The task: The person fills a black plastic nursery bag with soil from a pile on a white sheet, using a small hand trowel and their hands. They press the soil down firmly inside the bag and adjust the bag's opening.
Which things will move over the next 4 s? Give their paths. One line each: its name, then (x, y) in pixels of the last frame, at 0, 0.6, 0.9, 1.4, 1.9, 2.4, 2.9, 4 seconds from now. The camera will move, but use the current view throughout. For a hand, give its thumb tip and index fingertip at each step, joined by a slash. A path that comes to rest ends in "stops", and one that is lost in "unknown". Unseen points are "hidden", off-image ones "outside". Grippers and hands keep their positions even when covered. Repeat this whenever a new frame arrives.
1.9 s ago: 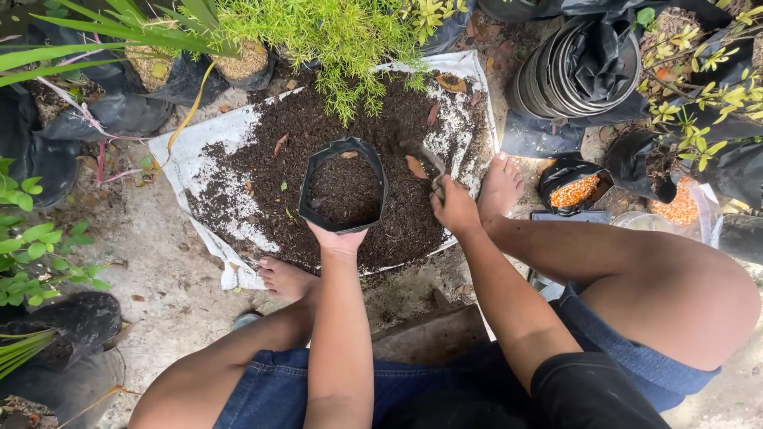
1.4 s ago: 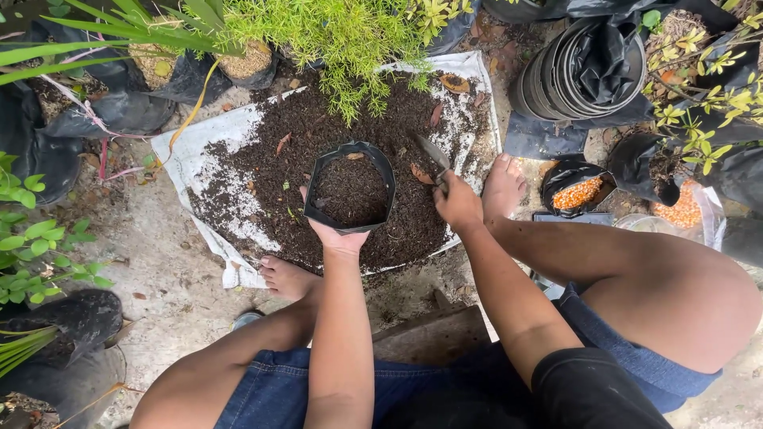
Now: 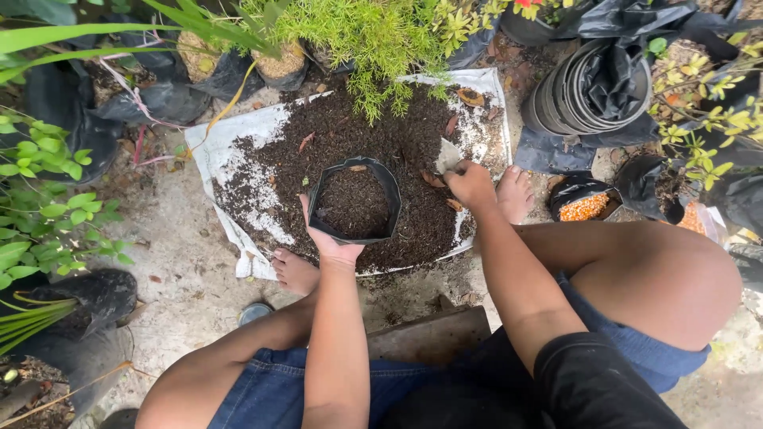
black plastic nursery bag: (354, 200) (323, 263) (313, 312) (345, 342) (363, 325) (373, 315) (370, 339) (383, 339)
small metal hand trowel: (451, 163) (444, 189) (400, 247) (346, 357) (404, 338) (468, 188) (411, 208) (416, 232)
left hand: (302, 195)/(339, 175) (254, 280)/(296, 241) (246, 334)/(282, 293) (266, 359)/(314, 310) (286, 334)/(337, 290) (289, 307)/(351, 264) (287, 321)/(342, 271) (287, 325)/(361, 283)
right hand: (450, 177)/(452, 176) (468, 204)/(463, 207) (465, 263)/(457, 264) (393, 408)/(387, 361) (478, 418)/(470, 375) (485, 202)/(491, 198) (423, 241)/(426, 219) outside/(361, 396)

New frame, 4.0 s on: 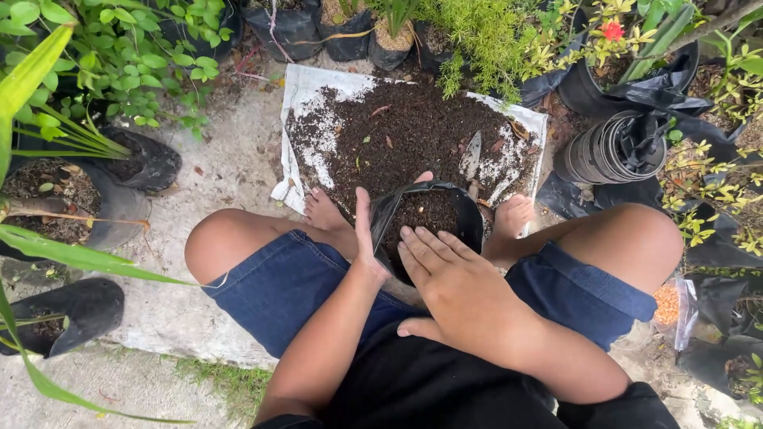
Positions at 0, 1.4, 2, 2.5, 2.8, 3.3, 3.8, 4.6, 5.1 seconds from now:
left hand: (358, 191)/(427, 178) (361, 193)/(433, 183) (363, 196)/(427, 183) (368, 193)/(431, 193) (366, 199)/(424, 195) (370, 188)/(437, 189) (369, 191)/(436, 190) (361, 199)/(418, 194) (365, 198)/(416, 204)
right hand: (406, 327)/(408, 245) (432, 278)/(415, 270) (450, 262)/(431, 242) (453, 267)/(425, 233) (453, 258)/(430, 222) (447, 263)/(421, 230) (429, 263)/(412, 227) (432, 251)/(432, 220) (430, 253)/(418, 222)

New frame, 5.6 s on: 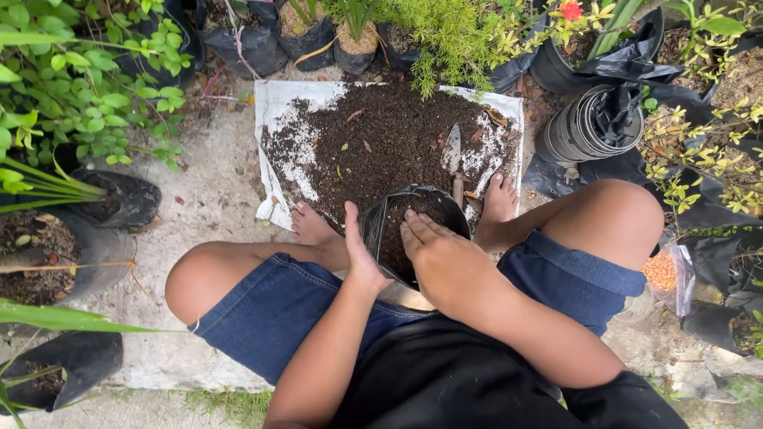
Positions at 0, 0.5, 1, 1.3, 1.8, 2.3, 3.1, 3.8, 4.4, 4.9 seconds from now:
black plastic nursery bag: (412, 235) (409, 237) (412, 237) (414, 239) (411, 236) (412, 240) (414, 241) (413, 230) (411, 219) (401, 127)
left hand: (343, 206)/(394, 208) (344, 208)/(392, 206) (345, 202)/(403, 198) (344, 205)/(398, 202) (338, 195)/(401, 202) (338, 193)/(383, 218) (341, 192)/(396, 206) (342, 195)/(398, 200) (329, 166)/(395, 195) (306, 67)/(393, 85)
right hand: (419, 253)/(401, 224) (415, 243)/(405, 214) (415, 247)/(405, 216) (414, 249)/(403, 223) (411, 261)/(396, 242) (401, 263)/(383, 239) (403, 258)/(387, 229) (404, 269)/(393, 245) (387, 289)/(385, 241) (382, 219)/(381, 129)

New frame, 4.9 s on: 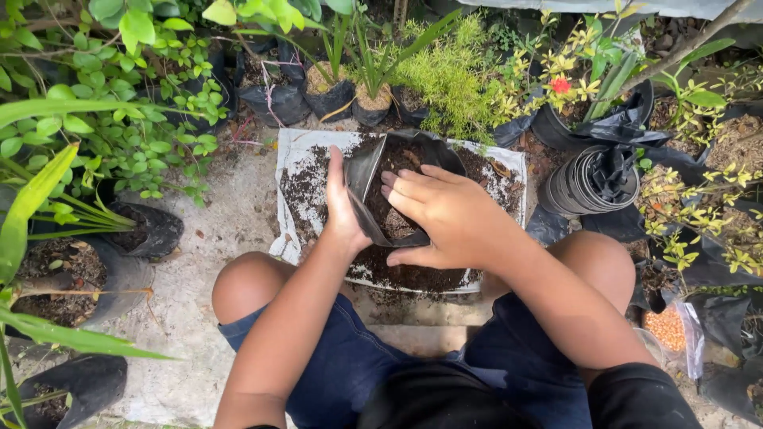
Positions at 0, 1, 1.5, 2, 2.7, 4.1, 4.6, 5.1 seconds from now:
black plastic nursery bag: (403, 188) (415, 180) (405, 156) (433, 167) (433, 172) (430, 167) (429, 155) (431, 164)
left hand: (325, 138)/(397, 154) (358, 165)/(379, 177) (354, 144)/(379, 140) (383, 129)/(387, 88) (468, 205)/(475, 153) (486, 235)/(465, 169) (442, 208)/(458, 182) (464, 199)/(465, 202)
right hand: (383, 269)/(386, 190) (384, 207)/(396, 183) (453, 158)/(456, 116) (484, 129)/(447, 127) (512, 158)/(479, 153) (514, 136)/(453, 138) (510, 141)/(446, 135) (506, 142)/(446, 138)

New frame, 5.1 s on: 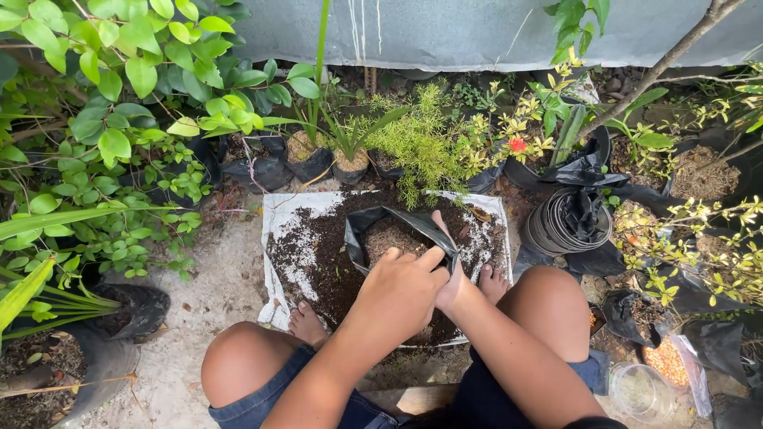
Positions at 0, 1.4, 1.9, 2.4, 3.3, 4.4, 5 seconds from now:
left hand: (431, 284)/(434, 286) (478, 307)/(419, 231) (468, 299)/(423, 234) (402, 273)/(411, 231) (402, 267)/(412, 224) (419, 271)/(422, 234) (422, 272)/(422, 229)
right hand: (470, 215)/(415, 212) (454, 221)/(410, 224) (451, 223)/(406, 227) (450, 223)/(400, 228) (449, 215)/(399, 225) (445, 218)/(405, 228) (444, 220)/(401, 227)

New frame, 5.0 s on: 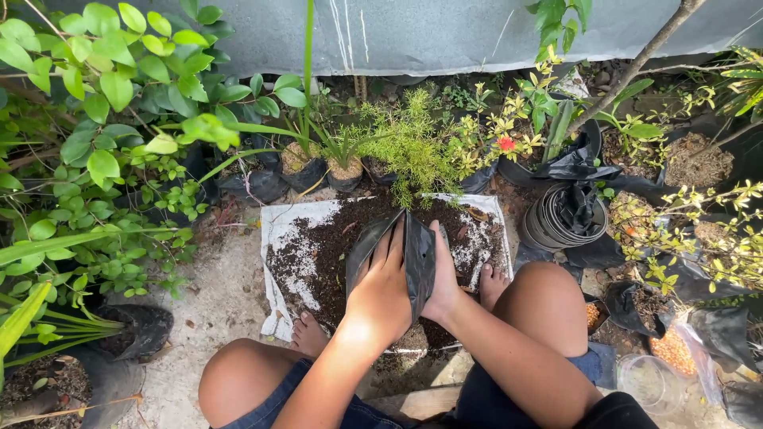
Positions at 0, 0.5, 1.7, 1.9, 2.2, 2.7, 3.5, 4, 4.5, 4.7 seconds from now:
left hand: (417, 274)/(415, 231) (404, 267)/(406, 223) (403, 262)/(397, 221) (409, 264)/(398, 222) (410, 266)/(403, 227) (417, 274)/(415, 237) (424, 280)/(409, 229) (424, 278)/(413, 231) (423, 271)/(408, 224) (414, 277)/(408, 243)
right hand: (437, 221)/(394, 229) (439, 213)/(395, 221) (443, 206)/(394, 217) (445, 208)/(396, 218) (445, 203)/(394, 214) (440, 209)/(397, 224) (434, 217)/(392, 226) (440, 222)/(401, 231) stops

